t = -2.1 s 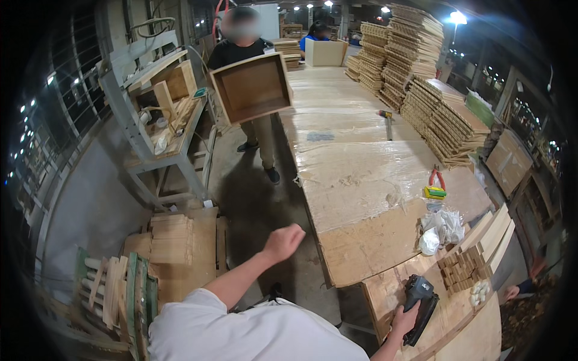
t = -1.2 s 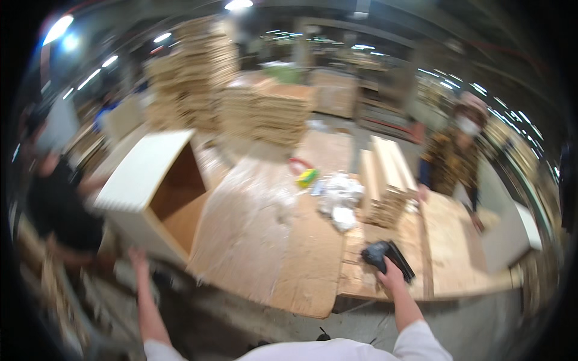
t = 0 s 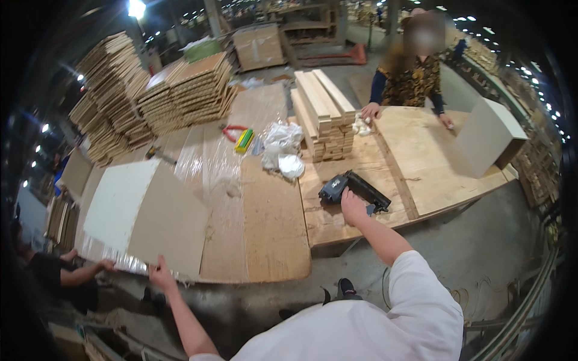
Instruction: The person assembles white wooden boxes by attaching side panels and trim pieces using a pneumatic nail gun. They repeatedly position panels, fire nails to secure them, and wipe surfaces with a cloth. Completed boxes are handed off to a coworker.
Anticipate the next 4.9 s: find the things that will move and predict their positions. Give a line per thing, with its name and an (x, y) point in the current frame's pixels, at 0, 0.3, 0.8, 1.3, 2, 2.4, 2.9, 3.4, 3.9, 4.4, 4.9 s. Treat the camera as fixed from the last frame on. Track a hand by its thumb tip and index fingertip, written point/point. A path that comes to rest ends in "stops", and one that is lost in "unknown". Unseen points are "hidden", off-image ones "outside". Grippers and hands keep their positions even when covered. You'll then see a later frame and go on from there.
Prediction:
white wooden drawer box: (147, 219) (181, 217) (216, 256) (200, 247) (192, 250) (186, 252) (185, 260) (179, 269) (176, 273) (188, 264) (198, 227)
black pneumatic nail gun: (352, 191) (355, 191) (364, 161) (320, 141) (295, 141) (276, 172) (271, 181) (251, 223) (216, 280) (313, 204) (316, 230)
left hand: (159, 254)/(158, 256) (205, 254)/(201, 256) (272, 302)/(262, 297) (251, 293)/(242, 287) (251, 290)/(241, 284) (253, 289)/(248, 297) (253, 288)/(247, 297) (253, 288)/(247, 296) (269, 300)/(250, 299) (215, 304)/(215, 302) (143, 252)/(140, 253)
right hand: (347, 204)/(348, 186) (356, 197)/(354, 186) (369, 169)/(355, 151) (310, 129)/(305, 122) (278, 136)/(277, 128) (269, 168)/(268, 160) (270, 183)/(265, 174) (254, 228)/(252, 216) (231, 290)/(225, 275) (334, 217)/(317, 195) (332, 247)/(322, 232)

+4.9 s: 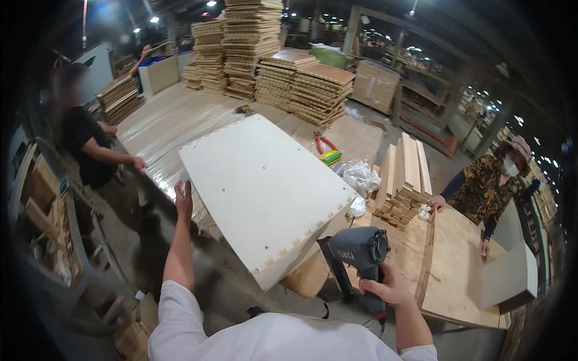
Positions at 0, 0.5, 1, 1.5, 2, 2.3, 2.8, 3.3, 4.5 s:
white wooden drawer box: (266, 197) (260, 196) (262, 196) (259, 195) (260, 195) (219, 195) (300, 200) (346, 192) (305, 199)
black pneumatic nail gun: (359, 264) (371, 252) (360, 221) (355, 212) (366, 256) (342, 199) (396, 141) (431, 198) (406, 202)
left hand: (188, 178)/(182, 176) (182, 176)/(192, 172) (191, 174)/(198, 172) (189, 173)/(198, 171) (183, 179)/(189, 176) (145, 233)/(147, 231) (315, 279)/(303, 269) (301, 272)/(299, 273) (266, 259)/(258, 254)
right hand: (363, 284)/(362, 268) (379, 272)/(377, 250) (373, 235)/(366, 218) (362, 235)/(360, 219) (371, 277)/(370, 260) (349, 210)/(344, 196) (397, 138)/(395, 131) (438, 187)/(431, 185) (412, 201)/(405, 196)

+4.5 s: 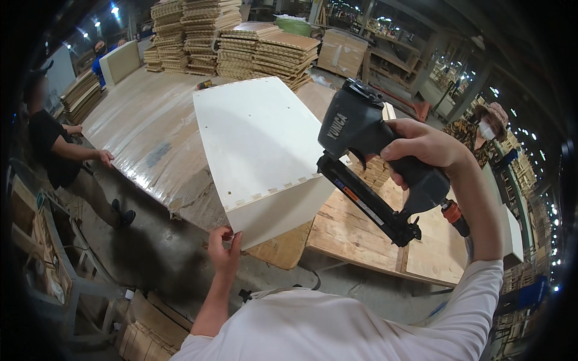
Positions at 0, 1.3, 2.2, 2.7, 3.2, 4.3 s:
white wooden drawer box: (264, 161) (216, 177) (301, 166) (236, 113) (217, 116) (264, 157)
black pneumatic nail gun: (377, 158) (287, 173) (394, 227) (372, 240) (355, 253) (395, 156)
left hand: (239, 234)/(230, 230) (218, 251)/(212, 247) (272, 241)/(266, 236) (187, 103)/(192, 102) (219, 172)/(219, 166) (210, 136)/(222, 136)
right hand: (384, 155)/(376, 151) (297, 175)/(291, 168) (396, 225)/(394, 214) (372, 242)/(372, 232) (355, 257)/(358, 246) (400, 148)/(394, 146)

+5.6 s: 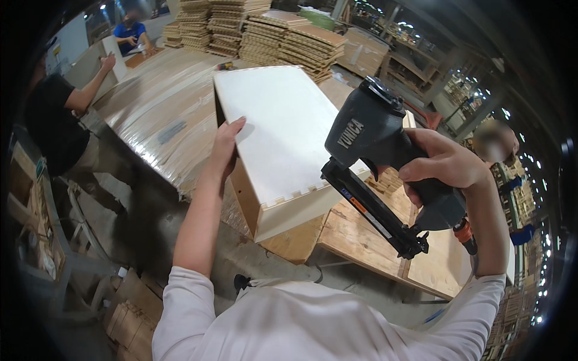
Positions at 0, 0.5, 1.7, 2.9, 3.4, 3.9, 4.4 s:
white wooden drawer box: (280, 149) (266, 152) (251, 126) (287, 149) (282, 146) (277, 147) (267, 143)
black pneumatic nail gun: (384, 167) (320, 178) (455, 207) (428, 159) (419, 152) (404, 158) (377, 161)
left hand: (242, 116)/(254, 122) (246, 117)/(258, 117) (324, 88)/(328, 83) (260, 228)/(254, 219) (260, 229)/(252, 223) stops
right hand: (401, 173)/(389, 159) (356, 191)/(341, 177) (462, 219)/(455, 191) (432, 153)/(425, 151) (427, 154)/(418, 147) (411, 168)/(400, 158) (393, 176)/(379, 161)

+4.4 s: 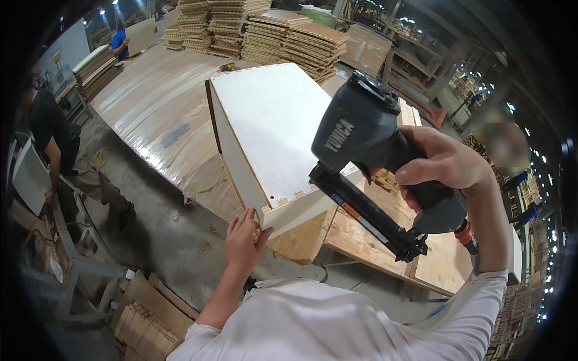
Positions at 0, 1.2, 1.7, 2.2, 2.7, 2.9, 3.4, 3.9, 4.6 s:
white wooden drawer box: (271, 144) (287, 155) (287, 157) (272, 137) (257, 161) (268, 165) (285, 159) (289, 160) (291, 158)
black pneumatic nail gun: (379, 164) (390, 224) (396, 232) stops
small plastic bag of white glue: (361, 170) (361, 170) (361, 170) (361, 170) (361, 170) (351, 166) (382, 171) (371, 172) (285, 185)
left hand: (269, 229)/(257, 229) (230, 201)/(225, 197) (207, 147)/(211, 147) (164, 121)/(159, 136) (174, 155)/(163, 171) (181, 167)/(181, 170) (217, 190)/(203, 176) (235, 157)/(216, 139) (235, 157)/(216, 141)
right hand: (398, 177)/(383, 162) (386, 230)/(395, 219) (347, 200)/(352, 188) (345, 130)/(329, 140) (332, 158)/(329, 162) (351, 168)/(351, 170) (384, 177)/(381, 170) (376, 165)/(367, 151) (283, 191)/(293, 179)

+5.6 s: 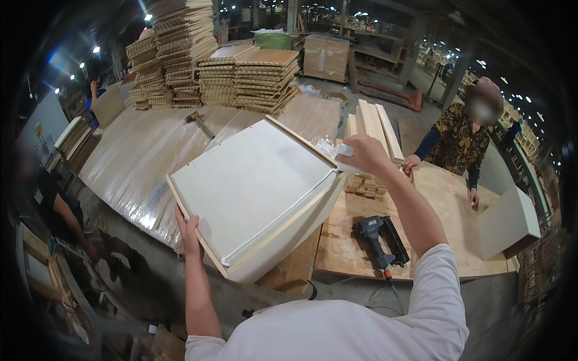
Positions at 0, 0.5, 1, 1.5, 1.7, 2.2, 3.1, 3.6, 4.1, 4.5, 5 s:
white wooden drawer box: (256, 197) (242, 202) (236, 211) (244, 202) (244, 202) (244, 202) (244, 202) (244, 202) (230, 204) stops
small plastic bag of white glue: (344, 155) (338, 181) (322, 190) stops
wooden trim strip: hidden hidden hidden (346, 126) (294, 162) (247, 210) (251, 221) (251, 225) (235, 226) (225, 225) (227, 226)
left hand: (196, 217)/(182, 201) (173, 219)/(162, 194) (168, 222)/(160, 200) (273, 168)/(272, 134) (308, 177)/(315, 151) (270, 205)/(250, 199) (256, 218)/(241, 212) (257, 229)/(246, 216) (240, 244)/(228, 216) (222, 238)/(213, 217) (276, 204)/(261, 176)
right hand: (339, 157)/(350, 149) (346, 171)/(335, 169) (344, 165)/(350, 160) (363, 166)/(359, 151) (368, 197)/(361, 177) (314, 185)/(303, 176) (316, 185)/(310, 182) (318, 195)/(310, 191) (306, 218)/(295, 204) (299, 223)/(290, 208) (370, 242)/(384, 223)

